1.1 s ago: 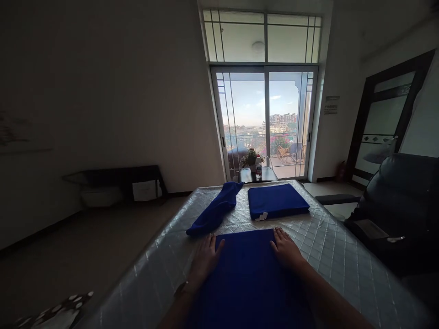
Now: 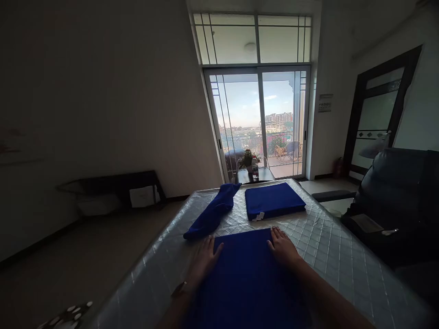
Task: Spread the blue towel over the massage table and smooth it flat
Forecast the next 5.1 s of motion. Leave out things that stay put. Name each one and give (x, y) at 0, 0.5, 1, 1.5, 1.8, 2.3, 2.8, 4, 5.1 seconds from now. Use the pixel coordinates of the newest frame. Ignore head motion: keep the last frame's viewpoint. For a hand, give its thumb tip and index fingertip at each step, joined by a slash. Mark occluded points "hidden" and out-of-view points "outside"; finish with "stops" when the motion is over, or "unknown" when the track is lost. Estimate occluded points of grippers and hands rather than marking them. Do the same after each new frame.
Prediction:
left hand: (223, 245)/(213, 237) (252, 239)/(249, 233) (258, 241)/(255, 232) (222, 242)/(216, 236) (222, 242)/(215, 236) (219, 242)/(212, 236) (209, 240)/(212, 238) (206, 238)/(205, 236) unknown

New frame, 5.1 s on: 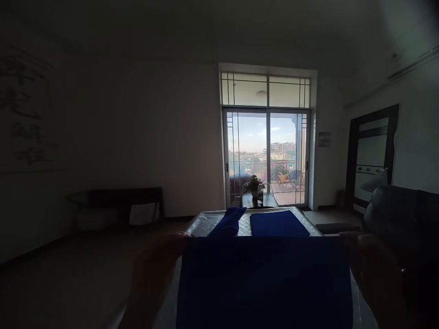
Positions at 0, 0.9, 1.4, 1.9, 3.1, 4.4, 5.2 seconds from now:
flat folded blue towel: hidden (250, 294) (253, 305) stops

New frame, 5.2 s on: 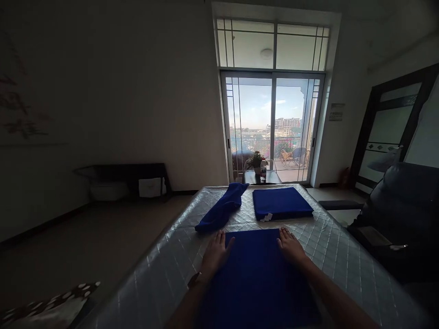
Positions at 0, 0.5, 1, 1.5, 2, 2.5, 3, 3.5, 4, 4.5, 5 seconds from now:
right hand: (279, 240)/(281, 230) (278, 245)/(281, 234) (280, 247)/(280, 235) (280, 245)/(281, 234) (280, 246)/(281, 234) (280, 252)/(282, 241) (281, 255)/(283, 242) (283, 256)/(283, 242) (282, 255)/(284, 242) (283, 259)/(285, 246) (285, 265)/(287, 250)

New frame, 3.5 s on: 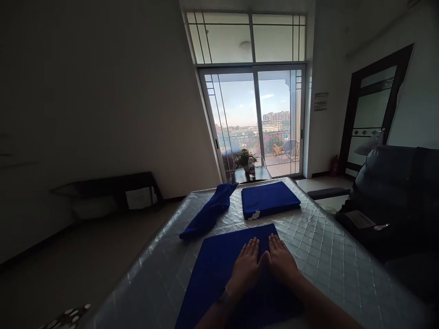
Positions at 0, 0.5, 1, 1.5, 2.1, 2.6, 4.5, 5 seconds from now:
left hand: (265, 256)/(260, 242) (217, 270)/(208, 257) (217, 271)/(209, 255) (219, 271)/(210, 256) (269, 276)/(264, 255) (212, 292)/(208, 271) (206, 325)/(209, 294) unknown
right hand: (267, 252)/(269, 238) (267, 252)/(270, 238) (267, 256)/(271, 242) (269, 262)/(272, 246) (271, 263)/(272, 246) (270, 262)/(272, 246) (273, 288)/(276, 266) (272, 285)/(275, 263)

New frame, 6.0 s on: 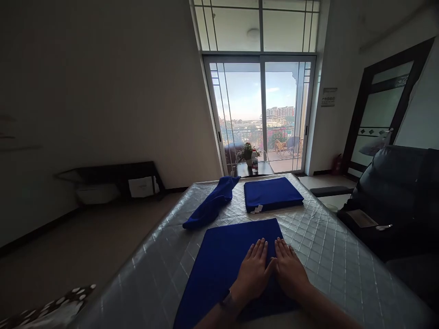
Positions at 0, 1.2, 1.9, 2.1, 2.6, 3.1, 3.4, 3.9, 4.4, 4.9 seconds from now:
left hand: (273, 261)/(270, 242) (209, 276)/(205, 258) (277, 240)/(273, 227) (260, 238)/(255, 228) (223, 237)/(213, 229) (224, 238)/(213, 229) (223, 237)/(212, 229) (275, 233)/(279, 225) (224, 239)/(232, 230) (220, 234)/(216, 225)
right hand: (274, 259)/(274, 243) (267, 236)/(271, 224) (271, 239)/(271, 226) (270, 236)/(272, 225) (268, 235)/(272, 224) (267, 229)/(271, 220) (267, 229)/(270, 220) (267, 234)/(269, 220) (268, 230)/(271, 220) (268, 230)/(270, 219)

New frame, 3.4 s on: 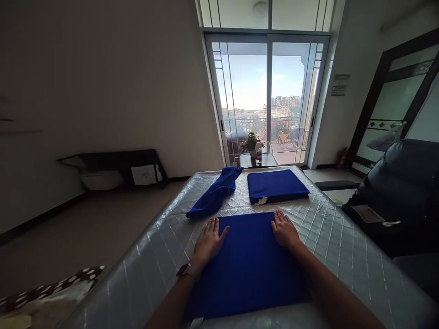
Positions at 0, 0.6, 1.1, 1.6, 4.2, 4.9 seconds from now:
left hand: (228, 228)/(217, 219) (281, 226)/(284, 217) (229, 229)/(236, 221) (225, 224)/(220, 216) (227, 228)/(230, 219) (227, 226)/(220, 217)

